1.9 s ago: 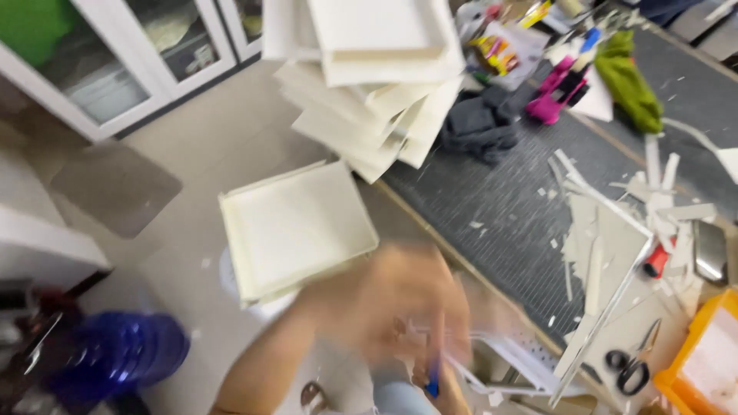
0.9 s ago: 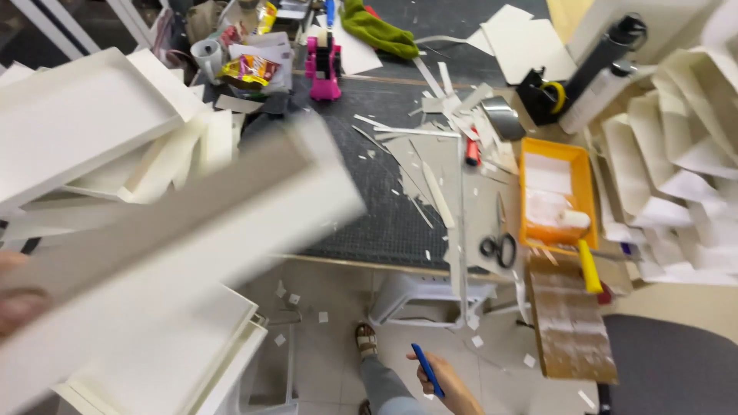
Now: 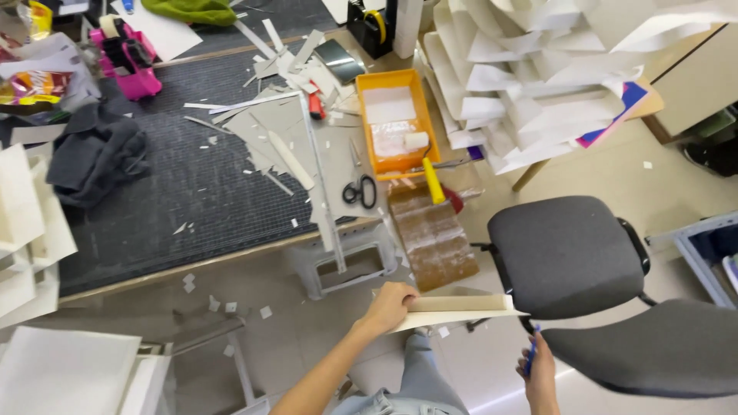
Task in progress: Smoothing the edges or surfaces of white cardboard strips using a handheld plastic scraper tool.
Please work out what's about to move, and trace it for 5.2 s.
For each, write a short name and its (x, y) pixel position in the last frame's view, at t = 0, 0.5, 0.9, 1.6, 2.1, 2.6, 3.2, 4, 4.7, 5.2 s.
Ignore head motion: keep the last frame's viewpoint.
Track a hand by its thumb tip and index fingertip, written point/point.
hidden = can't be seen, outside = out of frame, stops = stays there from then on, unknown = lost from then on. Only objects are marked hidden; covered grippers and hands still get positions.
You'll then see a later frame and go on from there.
white cardboard box tray with paper flaps: (455, 309) (459, 280) (450, 287) (439, 292) (439, 292) (439, 292) (448, 284) (448, 296) (449, 289) (446, 284)
blue plastic scraper: (532, 352) (467, 179) (460, 176) stops
glue roller with yellow handle: (429, 168) (429, 168) (429, 168) (413, 151) (393, 126) (419, 126) (409, 116) (447, 263) (431, 286) (445, 283)
left hand: (400, 303)/(408, 310) (414, 284)/(412, 274) (423, 284)/(410, 265) (426, 205)/(412, 204) (418, 218)/(406, 211) (412, 214)/(407, 191) (452, 262)/(450, 282) (452, 286)/(441, 293) (451, 278)/(444, 284) (449, 280)/(443, 282)
right hand: (538, 332)/(526, 339) (466, 192)/(475, 169) (446, 174)/(453, 156) (413, 157)/(412, 155) (398, 136)/(395, 138) (421, 124)/(417, 126) (421, 131)/(423, 126) (472, 283)/(453, 268) (465, 285)/(444, 288) (469, 285)/(448, 290)

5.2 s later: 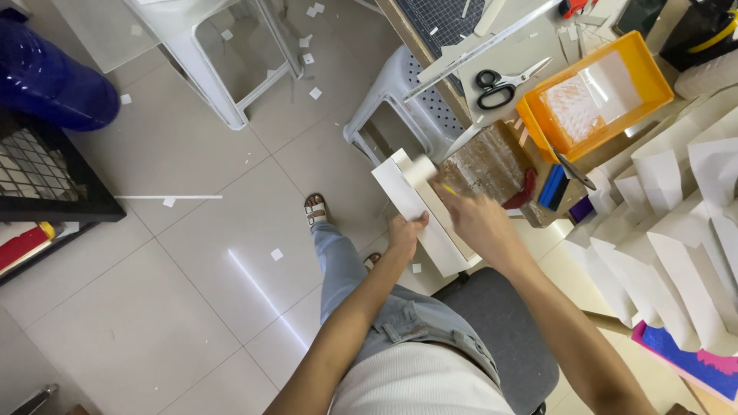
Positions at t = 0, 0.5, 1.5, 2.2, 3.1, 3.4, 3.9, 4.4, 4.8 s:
white cardboard box tray with paper flaps: (424, 213) (421, 213) (416, 214) (423, 213) (423, 211) (411, 219) (398, 195) (434, 208) (426, 212)
glue roller with yellow handle: (438, 184) (485, 250) (508, 287) (497, 268) (516, 288) (555, 217) (496, 122) (516, 237) (591, 114)
left hand: (431, 211)/(424, 209) (431, 211)/(424, 207) (424, 211)/(413, 204) (428, 213)/(417, 204) (431, 211)/(422, 203) (416, 229)/(411, 216) (398, 288)/(408, 277) (459, 191)/(447, 192) (442, 223)/(424, 195)
right hand: (448, 204)/(433, 188) (497, 274)/(482, 250) (517, 312)/(504, 288) (506, 293)/(493, 270) (534, 307)/(518, 289) (537, 250)/(539, 240) (470, 173)/(465, 126) (494, 260)/(503, 232) (584, 134)/(580, 124)

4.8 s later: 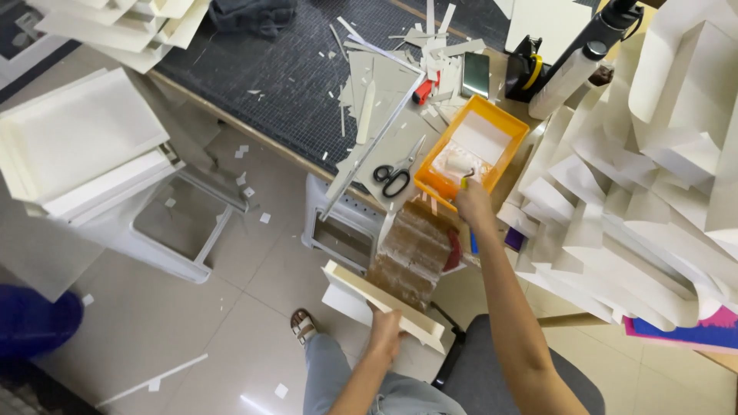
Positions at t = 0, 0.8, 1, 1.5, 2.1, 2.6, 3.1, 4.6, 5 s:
glue roller with yellow handle: (466, 179) (485, 152) (476, 176) (438, 318) (401, 303) (357, 273) (425, 318) (382, 290) (389, 295)
left hand: (399, 312)/(375, 291) (383, 304)/(383, 305) (375, 304)/(373, 310) (381, 298)/(370, 294) stops
right hand: (468, 196)/(464, 187) (493, 166)/(489, 159) (476, 192)/(483, 179) (455, 337)/(441, 326) (402, 313)/(390, 301) (370, 291)/(359, 281) (452, 343)/(438, 329) (398, 306)/(386, 295) (404, 311)/(391, 298)

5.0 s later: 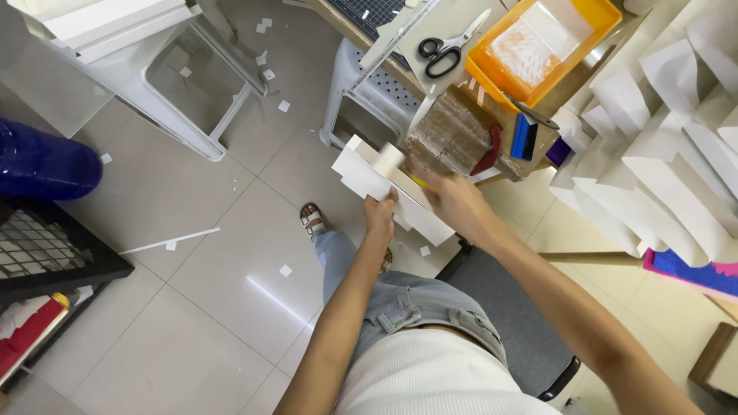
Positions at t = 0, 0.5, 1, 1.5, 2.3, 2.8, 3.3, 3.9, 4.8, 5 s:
white cardboard box tray with paper flaps: (392, 190) (392, 196) (410, 164) (411, 180) (417, 179) (418, 182) stops
blue plastic scraper: (524, 137) (524, 137) (524, 137) (518, 252) (399, 204) (402, 210) (407, 209) (381, 210) (434, 211) (478, 239)
glue roller with yellow handle: (413, 178) (539, 112) (513, 71) stops
left hand: (398, 186)/(389, 181) (392, 185)/(379, 190) (399, 188)/(405, 189) (399, 190)/(422, 192) (422, 179)/(417, 167) (424, 178)/(417, 164) (444, 190)/(462, 189) (416, 205)/(440, 220) (424, 179)/(445, 195) (424, 178)/(446, 194)
right hand: (427, 192)/(415, 178) (540, 130)/(539, 116) (517, 159)/(521, 146) (502, 243)/(516, 248) (413, 191)/(405, 193) (416, 187)/(408, 199) (415, 178)/(401, 194) (402, 201)/(388, 217) (432, 201)/(438, 212) (471, 233)/(481, 248)

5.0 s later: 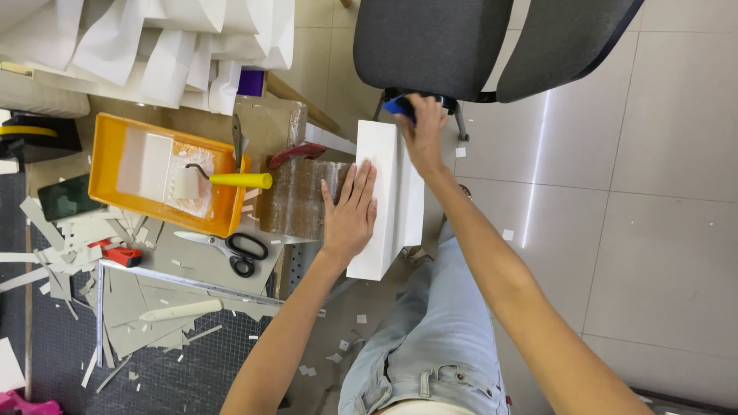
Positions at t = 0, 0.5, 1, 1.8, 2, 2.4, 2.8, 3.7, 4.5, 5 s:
white cardboard box tray with paper flaps: (384, 199) (375, 200) (373, 199) (374, 183) (374, 170) (373, 168) (372, 169) (368, 165) (364, 173) (369, 181)
blue plastic scraper: (400, 106) (387, 204) (386, 163) (387, 150) (386, 176) (381, 205) (376, 234) (371, 232) (376, 210) (365, 176)
left hand: (375, 201)/(376, 170) (368, 199)/(366, 169) (365, 201)/(364, 172) (380, 259)/(378, 237) (382, 244)/(368, 220) (384, 243)/(351, 223) (384, 242)/(348, 223) stops
right hand: (397, 118)/(408, 97) (391, 206)/(379, 191) (394, 183)/(380, 170) (390, 163)/(383, 141) (398, 182)/(387, 164) (396, 206)/(382, 193) (387, 235)/(372, 221) (390, 223)/(370, 213) (392, 205)/(381, 195) (364, 170)/(356, 175)

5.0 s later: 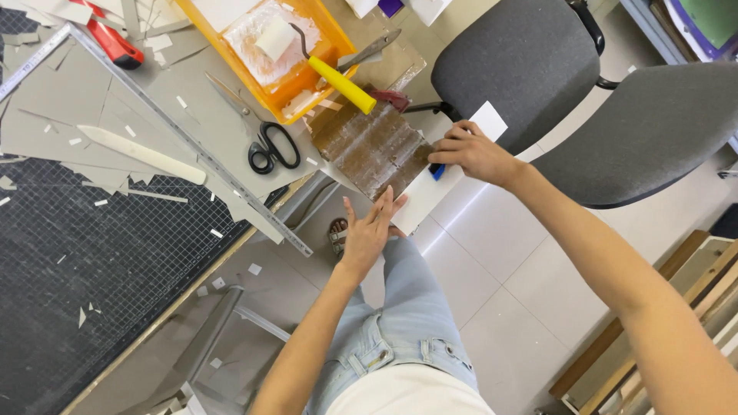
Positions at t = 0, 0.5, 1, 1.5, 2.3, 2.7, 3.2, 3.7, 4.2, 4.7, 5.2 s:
white cardboard box tray with paper flaps: (444, 175) (447, 167) (444, 172) (446, 170) (445, 170) (446, 170) (453, 166) (448, 172) (409, 205) (399, 222) (398, 221)
blue plastic scraper: (438, 168) (401, 218) (456, 177) (412, 205) (414, 209) (439, 197) (417, 199) (445, 200) (391, 243) (387, 260) (401, 230)
left hand: (407, 233)/(399, 195) (405, 232)/(386, 191) (408, 235)/(387, 192) (396, 220)/(383, 188) (400, 224)/(383, 187) (405, 229)/(383, 189) (406, 231)/(387, 192) (388, 230)/(396, 196) (466, 177)/(479, 144) (443, 185)/(455, 176) (441, 167)/(455, 174)
right hand: (441, 163)/(432, 161) (403, 212)/(393, 212) (458, 191)/(466, 164) (415, 219)/(411, 194) (420, 221)/(413, 198) (442, 214)/(449, 189) (441, 208)/(437, 181) (476, 180)/(458, 188) (403, 219)/(415, 216) (387, 260)/(382, 257) (406, 237)/(396, 234)

